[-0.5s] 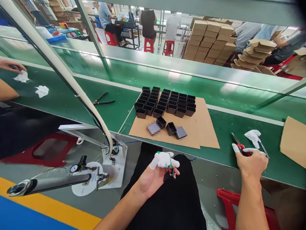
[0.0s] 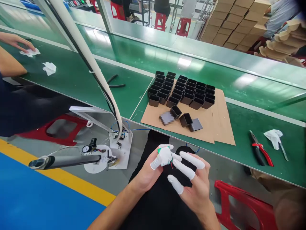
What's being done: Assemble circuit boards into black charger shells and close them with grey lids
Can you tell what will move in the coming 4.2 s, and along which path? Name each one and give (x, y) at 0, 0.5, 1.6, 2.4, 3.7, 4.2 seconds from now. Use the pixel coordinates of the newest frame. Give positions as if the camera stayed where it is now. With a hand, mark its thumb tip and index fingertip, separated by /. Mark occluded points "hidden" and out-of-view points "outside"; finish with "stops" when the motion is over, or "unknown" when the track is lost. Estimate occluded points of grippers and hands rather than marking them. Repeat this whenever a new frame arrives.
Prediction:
white-wrapped circuit board with black plug cap: (166, 157) (138, 156) (178, 136) (256, 95) (224, 103) (225, 102)
left hand: (164, 152)/(172, 147) (132, 153)/(146, 149) (178, 127)/(181, 134) (259, 90)/(247, 104) (199, 87)/(199, 89) (202, 91)/(202, 93)
right hand: (175, 172)/(176, 163) (153, 165)/(143, 166) (183, 143)/(182, 137) (251, 98)/(248, 86) (219, 105)/(218, 101) (221, 105)/(223, 102)

